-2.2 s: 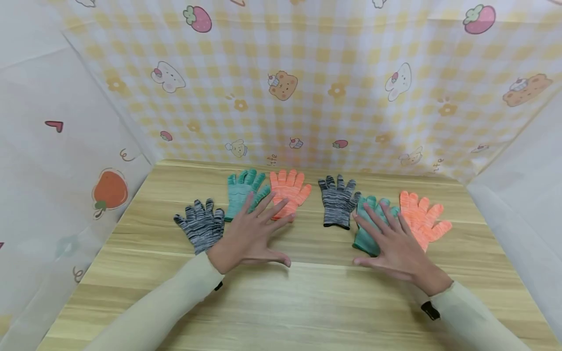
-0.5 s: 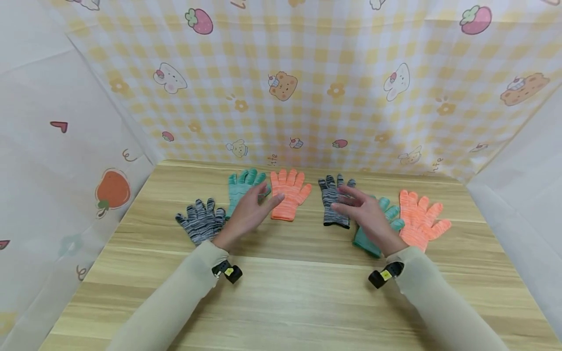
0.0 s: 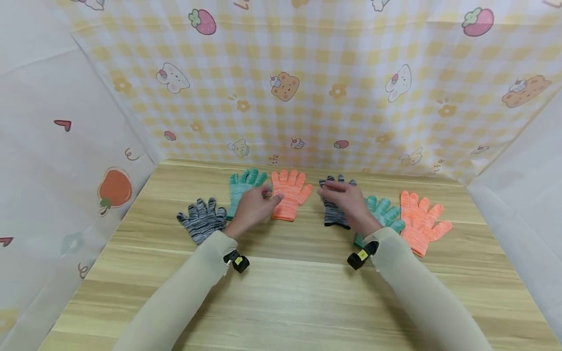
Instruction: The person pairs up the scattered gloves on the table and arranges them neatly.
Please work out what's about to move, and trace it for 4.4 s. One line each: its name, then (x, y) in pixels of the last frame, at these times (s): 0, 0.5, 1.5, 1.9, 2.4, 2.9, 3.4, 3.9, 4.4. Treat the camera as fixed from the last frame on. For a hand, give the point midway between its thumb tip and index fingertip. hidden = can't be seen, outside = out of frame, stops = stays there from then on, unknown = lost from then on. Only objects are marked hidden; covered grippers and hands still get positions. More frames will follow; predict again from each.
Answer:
orange knit glove: (289, 195) (289, 195) (288, 195) (287, 196) (289, 196) (291, 197) (293, 197) (298, 200) (303, 205)
left hand: (273, 199) (273, 207) (271, 216) (271, 216) (271, 216) (273, 218) (279, 214) (281, 215) (284, 220)
right hand: (320, 186) (313, 182) (307, 189) (307, 189) (308, 182) (309, 179) (310, 179) (321, 184) (326, 189)

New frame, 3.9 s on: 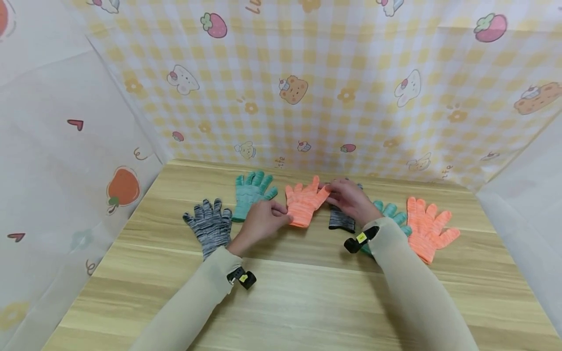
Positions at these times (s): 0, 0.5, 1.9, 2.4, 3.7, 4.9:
orange knit glove: (304, 203) (309, 208) (315, 233) (322, 252) (311, 258) (309, 252)
left hand: (287, 217) (290, 222) (294, 247) (304, 271) (299, 286) (297, 280)
right hand: (327, 187) (332, 192) (343, 206) (351, 226) (334, 241) (330, 237)

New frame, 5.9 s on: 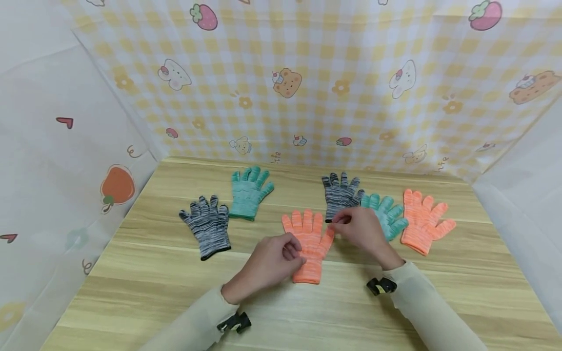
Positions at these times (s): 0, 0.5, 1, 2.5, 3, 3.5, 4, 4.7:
left hand: (299, 259) (324, 237) (352, 226) (399, 240) stops
right hand: (329, 227) (342, 216) (373, 204) (448, 210) (446, 208) (446, 208) (446, 210) (452, 209)

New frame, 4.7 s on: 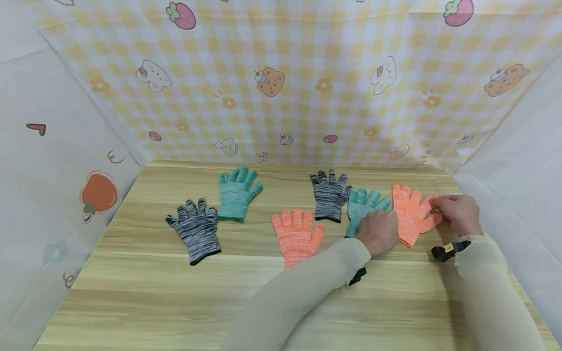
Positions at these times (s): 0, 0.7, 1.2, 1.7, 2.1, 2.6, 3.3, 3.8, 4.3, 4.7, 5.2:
orange knit glove: (412, 215) (416, 217) (415, 217) (412, 215) (408, 215) (398, 216) (379, 217) (360, 218) (342, 220) (330, 223) (314, 225)
left hand: (390, 233) (387, 233) (384, 232) (378, 232) (375, 231) (364, 234) (347, 237) (327, 240) (310, 244) (299, 249) (286, 254)
right hand: (436, 201) (440, 200) (441, 196) (436, 191) (431, 190) (424, 189) (408, 187) (391, 187) (374, 186) (361, 187) (342, 187)

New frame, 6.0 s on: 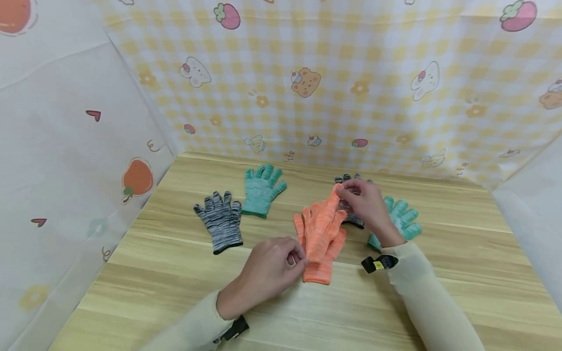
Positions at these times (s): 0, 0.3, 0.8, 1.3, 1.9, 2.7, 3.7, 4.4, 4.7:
orange knit glove: (322, 230) (319, 231) (319, 237) (317, 240) stops
left hand: (301, 263) (301, 266) (303, 270) (303, 274) (301, 275) (298, 279) (298, 268) stops
right hand: (335, 190) (328, 192) (325, 198) (326, 205) (333, 221) (342, 227) (331, 210) (335, 215) (331, 212)

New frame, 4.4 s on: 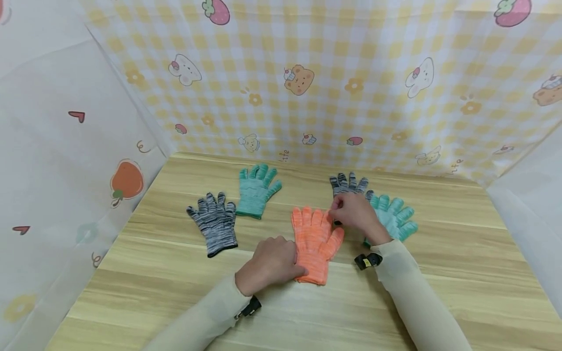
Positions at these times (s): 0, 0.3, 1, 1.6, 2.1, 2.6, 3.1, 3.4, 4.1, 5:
orange knit glove: (314, 245) (314, 245) (314, 245) (314, 245) (313, 245) (312, 246) (313, 246) (313, 245) (313, 245) (313, 258)
left hand: (294, 274) (294, 273) (293, 273) (293, 273) (293, 274) (294, 275) (294, 276) (294, 275) (294, 276) (340, 234)
right hand: (330, 214) (327, 212) (318, 209) (304, 209) (294, 209) (289, 211) (292, 209) (304, 208) (337, 232) (377, 215)

